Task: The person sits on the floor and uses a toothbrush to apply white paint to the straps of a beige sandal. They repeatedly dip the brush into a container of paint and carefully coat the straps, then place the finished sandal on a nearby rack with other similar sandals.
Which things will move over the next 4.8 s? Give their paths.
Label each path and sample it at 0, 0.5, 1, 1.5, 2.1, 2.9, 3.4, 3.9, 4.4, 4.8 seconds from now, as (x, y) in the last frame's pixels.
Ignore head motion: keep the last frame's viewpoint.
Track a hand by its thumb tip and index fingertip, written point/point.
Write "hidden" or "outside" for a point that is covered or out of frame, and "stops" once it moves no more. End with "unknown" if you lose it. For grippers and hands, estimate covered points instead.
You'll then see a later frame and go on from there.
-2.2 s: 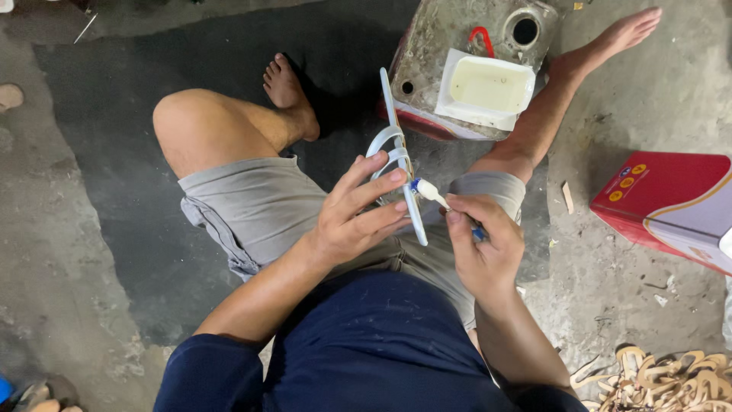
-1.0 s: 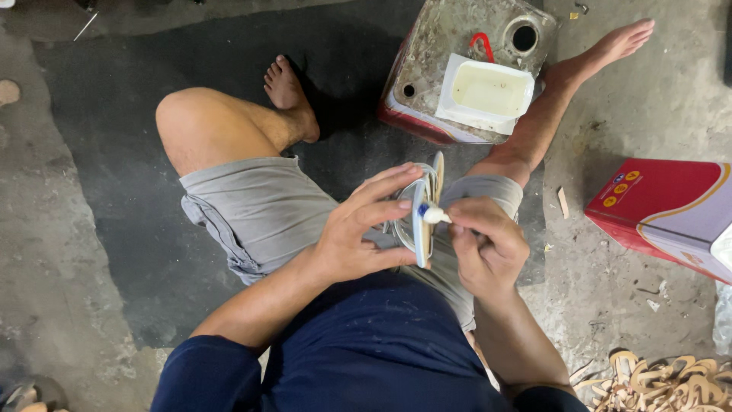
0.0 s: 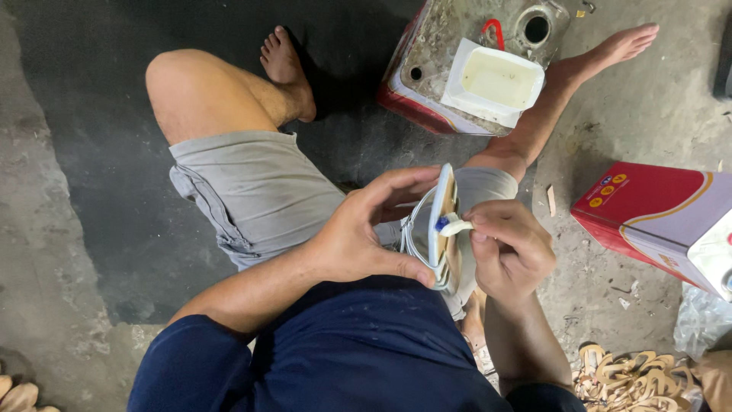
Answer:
pale blue strappy sandal with beige underside: (441, 227) (439, 245) (428, 241) (426, 245) (430, 242) (431, 241) (400, 248) (404, 228) (433, 221) (436, 227)
white and blue toothbrush: (471, 227) (472, 245) (466, 234) (463, 243) (470, 249) (462, 246) (453, 272) (551, 106) (475, 209) (467, 219)
left hand: (427, 283)/(436, 169) (417, 275)/(437, 166) (413, 213)/(428, 150) (417, 221)/(433, 158) (420, 239)/(435, 169) (408, 226)/(430, 164) (366, 197)/(406, 174) (383, 174)/(414, 167) (414, 201)/(415, 142) (415, 200)/(413, 146)
right hand: (476, 225)/(481, 219) (477, 241)/(479, 235) (468, 232)/(473, 227) (465, 242)/(469, 238) (475, 247)/(475, 242) (466, 248)/(469, 240) (458, 276)/(455, 273) (532, 96)/(529, 88) (475, 212)/(472, 199) (467, 220)/(469, 212)

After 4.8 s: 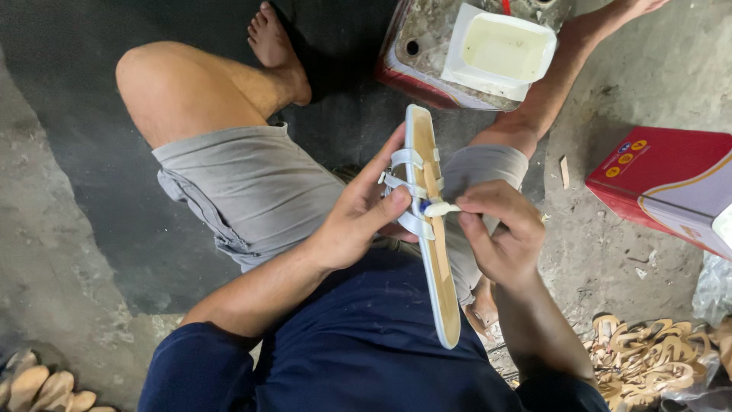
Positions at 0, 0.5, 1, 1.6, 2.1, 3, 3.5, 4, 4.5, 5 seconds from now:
pale blue strappy sandal with beige underside: (429, 220) (425, 250) (432, 236) (430, 223) (423, 221) (423, 210) (450, 179) (438, 132) (398, 163) (412, 180)
white and blue toothbrush: (462, 208) (482, 220) (469, 249) (463, 246) (473, 250) (467, 254) (540, 284) (552, 100) (577, 98) (440, 212)
left hand: (404, 193)/(402, 131) (407, 278)/(430, 170) (418, 277)/(419, 161) (415, 267)/(405, 148) (412, 253)/(401, 139) (406, 238)/(387, 137) (401, 157)/(376, 99) (425, 196)/(397, 116) (411, 189)/(379, 137) (408, 188)/(396, 185)
right hand: (462, 209)/(464, 202) (484, 219)/(485, 209) (465, 249)/(471, 240) (463, 246)/(467, 238) (475, 245)/(477, 240) (472, 256)/(476, 248) (497, 226)/(524, 217) (552, 112)/(564, 94) (554, 89)/(554, 79) (447, 217)/(441, 199)

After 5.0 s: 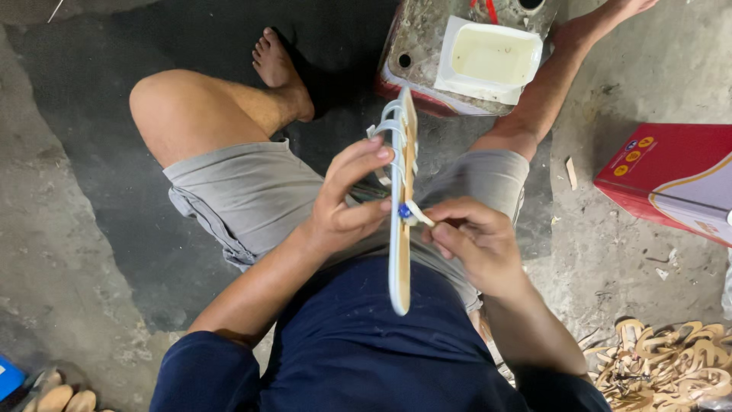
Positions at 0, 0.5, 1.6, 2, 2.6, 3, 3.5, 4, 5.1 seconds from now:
pale blue strappy sandal with beige underside: (401, 195) (396, 177) (423, 201) (417, 211) (410, 211) (414, 212) (407, 194) (402, 188) (406, 218)
white and blue toothbrush: (432, 224) (438, 225) (481, 155) (475, 173) (458, 202) (464, 207) (448, 233) (440, 240) (465, 170)
left hand: (400, 202)/(384, 200) (395, 184)/(384, 177) (405, 238)/(419, 180) (401, 239)/(417, 178) (388, 232)/(411, 164) (391, 234)/(415, 170) (386, 217)/(401, 149) (379, 216)/(390, 148) (384, 213)/(409, 161)
right hand: (440, 229)/(433, 212) (438, 232)/(435, 219) (480, 162)/(485, 143) (471, 176)/(477, 164) (458, 202)/(462, 199) (463, 204)/(467, 199) (450, 226)/(450, 220) (441, 239)/(443, 231) (464, 177)/(467, 168)

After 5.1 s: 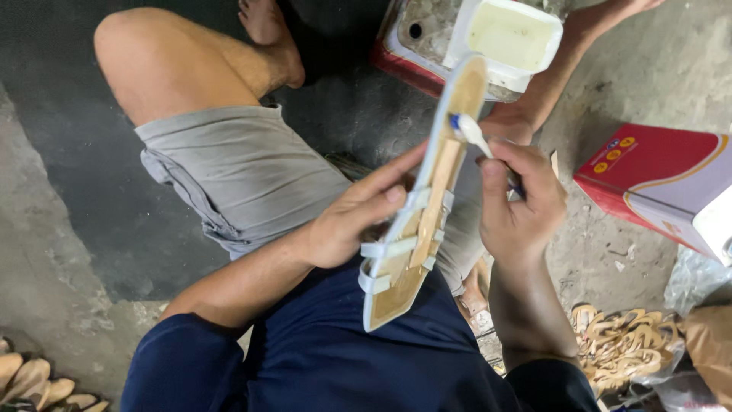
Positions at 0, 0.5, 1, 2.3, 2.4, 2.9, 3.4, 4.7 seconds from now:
pale blue strappy sandal with beige underside: (424, 200) (397, 160) (396, 155) (445, 130) (446, 134) (444, 131) (442, 134) (395, 160)
white and blue toothbrush: (489, 156) (570, 87) (595, 80) (479, 198) (481, 195) (477, 215) (477, 207) (518, 120)
left hand: (405, 193)/(432, 139) (362, 137)/(409, 153) (352, 137)/(407, 151) (418, 212)/(423, 191) (421, 214)/(426, 193) (418, 210)/(422, 188) (421, 210)/(425, 189) (446, 229)/(452, 212)
right hand: (488, 163)/(492, 154) (557, 74)/(555, 64) (601, 90)/(607, 73) (480, 201)/(481, 192) (486, 196)/(488, 187) (478, 211)/(480, 205) (482, 205)/(486, 202) (490, 160)/(458, 136)

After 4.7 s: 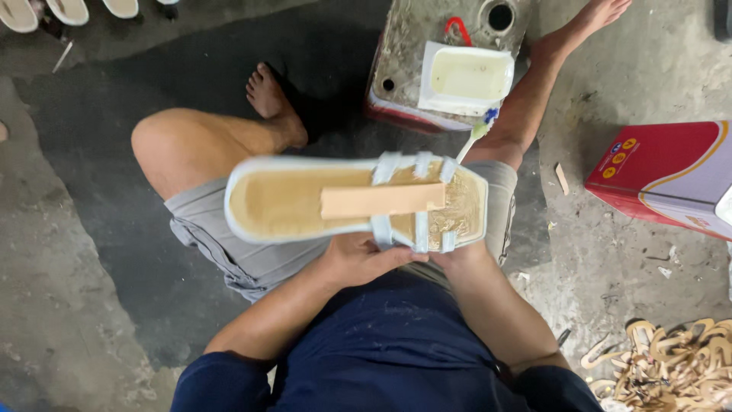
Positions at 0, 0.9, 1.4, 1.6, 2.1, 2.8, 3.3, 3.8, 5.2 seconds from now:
pale blue strappy sandal with beige underside: (360, 201) (411, 32) outside outside outside hidden hidden hidden hidden
white and blue toothbrush: (467, 147) (568, 103) (539, 204) (534, 207) (511, 200) (488, 161) (486, 173) (514, 115) (428, 232)
pale blue strappy sandal with beige underside: hidden hidden outside outside outside (472, 119) (374, 220) (366, 219) (382, 186)
left hand: (417, 254)/(420, 238) (379, 88)/outside outside outside outside (427, 213)/(443, 223) (353, 183)/(361, 158) (366, 227)/(344, 170) (392, 237)/(382, 237)
right hand: (450, 185)/(420, 169) (516, 118)/(532, 109) (508, 196)/(519, 195) (505, 199)/(516, 199) (482, 201)/(493, 202) (473, 208)/(451, 164) (469, 189)/(484, 169) (507, 117)/(505, 107) (432, 236)/(431, 224)

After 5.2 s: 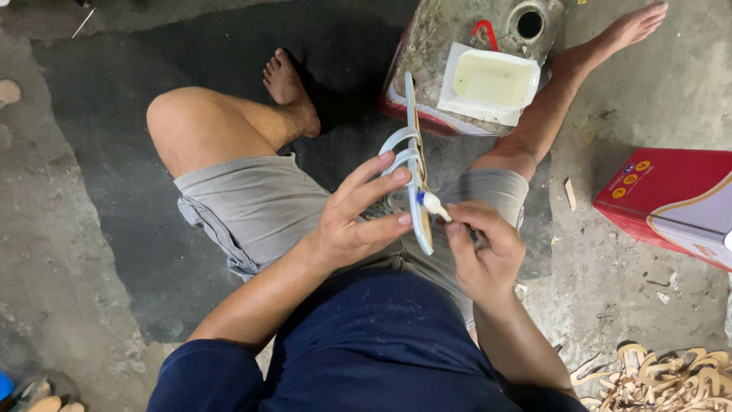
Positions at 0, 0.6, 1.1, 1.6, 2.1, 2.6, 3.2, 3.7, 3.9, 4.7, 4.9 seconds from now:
white and blue toothbrush: (450, 219) (454, 225) (458, 228) (466, 230) (464, 241) (467, 247) (470, 253) (470, 266) (468, 217) (561, 124) (508, 162)
pale blue strappy sandal with beige underside: (415, 164) (423, 206) (422, 221) (424, 223) (422, 248) (421, 261) (413, 266) (415, 265) (412, 268) (404, 237) (411, 232)
left hand: (414, 221)/(408, 216) (418, 255)/(402, 196) (420, 276)/(409, 191) (423, 280)/(416, 180) (410, 287)/(418, 175) (404, 276)/(419, 174) (400, 265)/(416, 172) (401, 270)/(419, 178) (383, 267)/(412, 182) (375, 198)/(406, 177) (389, 206)/(404, 172)
right hand: (453, 223)/(454, 211) (456, 228)/(458, 221) (462, 229)/(463, 221) (468, 233)/(472, 226) (466, 242)/(468, 233) (467, 248)/(471, 240) (468, 250)/(474, 247) (470, 252)/(470, 247) (469, 229)/(468, 219) (540, 119)/(537, 110) (511, 169)/(510, 159)

